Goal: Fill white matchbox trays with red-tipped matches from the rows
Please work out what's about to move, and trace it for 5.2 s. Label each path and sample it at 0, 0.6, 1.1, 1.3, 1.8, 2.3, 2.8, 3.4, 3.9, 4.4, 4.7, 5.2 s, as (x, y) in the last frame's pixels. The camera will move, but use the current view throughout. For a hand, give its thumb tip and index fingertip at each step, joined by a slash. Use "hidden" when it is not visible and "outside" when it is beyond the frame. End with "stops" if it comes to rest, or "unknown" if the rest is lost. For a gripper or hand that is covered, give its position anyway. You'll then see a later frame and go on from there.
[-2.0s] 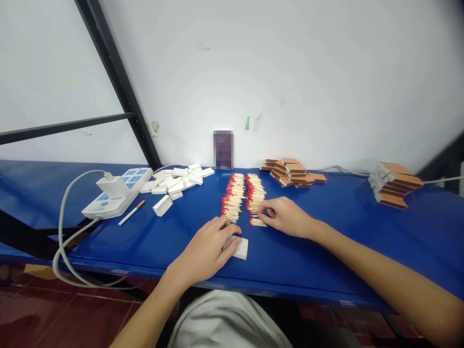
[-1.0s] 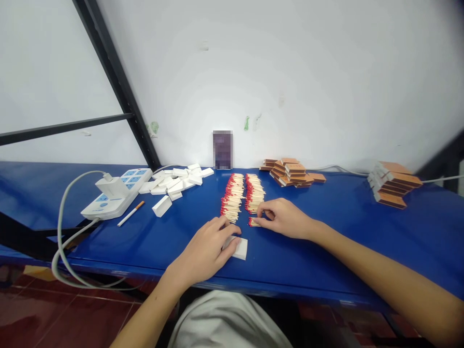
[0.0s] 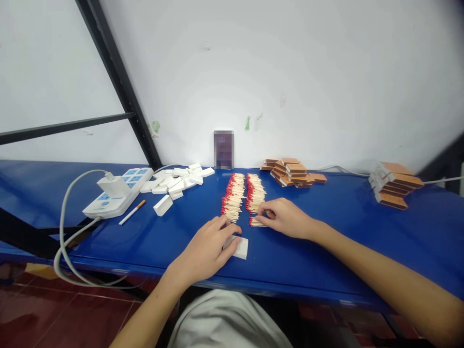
left hand: (239, 239)/(243, 237) (239, 238)/(243, 238) (239, 238)/(243, 237) (239, 239)/(243, 238) (239, 239)/(243, 238) (239, 238)/(244, 237) (238, 238)/(244, 237) (238, 238)/(244, 237) (242, 240)/(244, 238) (236, 259)/(239, 244) (236, 256)/(239, 244) (243, 254)/(244, 241)
right hand: (256, 217)/(262, 222) (257, 215)/(262, 222) (260, 212)/(258, 214) (260, 212)/(258, 215) (260, 213)/(258, 216) (261, 212)/(261, 217) (264, 214)/(264, 219) (262, 218)/(261, 221) (263, 226)/(260, 219) (260, 223)/(261, 222) stops

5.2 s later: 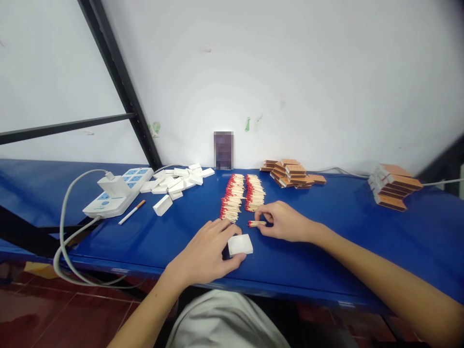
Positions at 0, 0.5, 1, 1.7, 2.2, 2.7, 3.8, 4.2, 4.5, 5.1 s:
bunch of red-tipped matches: (257, 223) (257, 224) (256, 225) (257, 225) (256, 225) (252, 233) (244, 249) (245, 250) stops
left hand: (242, 254)/(243, 241) (243, 254)/(243, 241) (243, 254)/(243, 241) (243, 253)/(243, 241) (244, 253)/(243, 239) (244, 253)/(243, 239) (246, 257)/(243, 242) (246, 259)/(241, 249) (247, 259)/(243, 249) (246, 259)/(241, 252)
right hand: (258, 226)/(260, 227) (259, 227)/(260, 227) (258, 229)/(258, 227) (258, 229)/(262, 230) (258, 229)/(261, 229) (256, 239)/(255, 237) (251, 243)/(250, 247) (249, 245)/(244, 250) (248, 247)/(251, 251) (255, 254)/(247, 262)

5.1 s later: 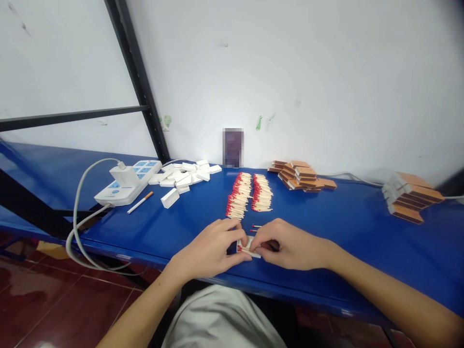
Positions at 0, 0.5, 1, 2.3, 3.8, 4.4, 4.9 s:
pair of red-tipped matches: (257, 227) (257, 227) (260, 228) (259, 226) (251, 235) (249, 240) hidden
left hand: (251, 258)/(246, 250) (248, 257)/(249, 245) (247, 257)/(251, 244) (250, 256)/(251, 244) (247, 250)/(245, 234) (246, 249)/(247, 240) (246, 249)/(244, 243)
right hand: (261, 253)/(252, 260) (272, 230)/(265, 220) (267, 231)/(266, 232) (265, 225)/(258, 227) (253, 237)/(253, 237) (255, 241)/(255, 248) (268, 211)/(266, 213)

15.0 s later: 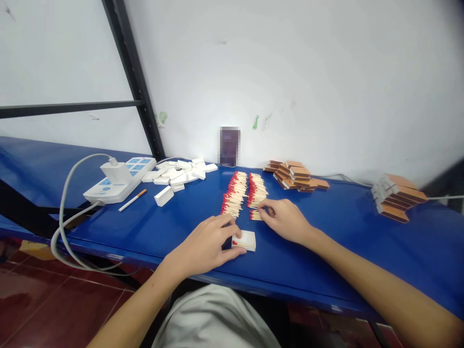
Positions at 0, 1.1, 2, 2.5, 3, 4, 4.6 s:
bunch of red-tipped matches: (257, 216) (258, 216) (260, 223) (258, 225) stops
right hand: (263, 211)/(260, 215) (260, 211)/(259, 216) (263, 225)/(265, 224) (262, 227)/(262, 226) (263, 229)/(263, 227) (262, 234)/(259, 232) (264, 231)/(263, 231)

